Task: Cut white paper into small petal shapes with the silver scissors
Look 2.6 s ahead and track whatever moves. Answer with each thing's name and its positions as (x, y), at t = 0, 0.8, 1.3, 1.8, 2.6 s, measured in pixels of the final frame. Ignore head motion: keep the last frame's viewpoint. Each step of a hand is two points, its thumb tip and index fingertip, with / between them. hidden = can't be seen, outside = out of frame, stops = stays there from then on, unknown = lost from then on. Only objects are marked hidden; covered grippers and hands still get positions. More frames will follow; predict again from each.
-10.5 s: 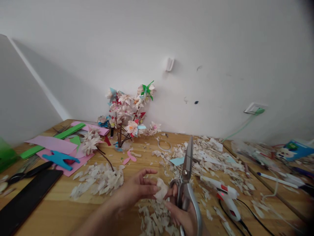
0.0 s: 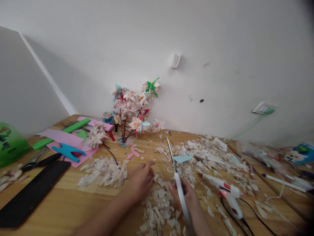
silver scissors: (177, 176) (173, 175) (175, 174) (178, 179) (186, 178)
left hand: (150, 179)/(155, 164) (154, 192)/(157, 174) (152, 198)/(161, 180) (155, 185)/(160, 172) (162, 189)/(160, 169)
right hand: (168, 184)/(172, 184) (165, 190)/(170, 181) (168, 190)/(171, 180) (164, 198)/(166, 185) (168, 188)/(174, 183)

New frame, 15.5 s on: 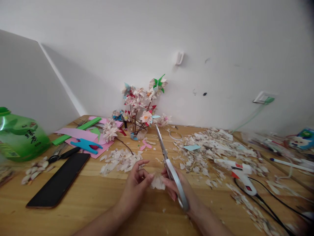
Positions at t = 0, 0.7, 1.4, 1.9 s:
left hand: (153, 172)/(148, 162) (154, 174)/(147, 159) (158, 176)/(151, 169) (159, 179)/(151, 167)

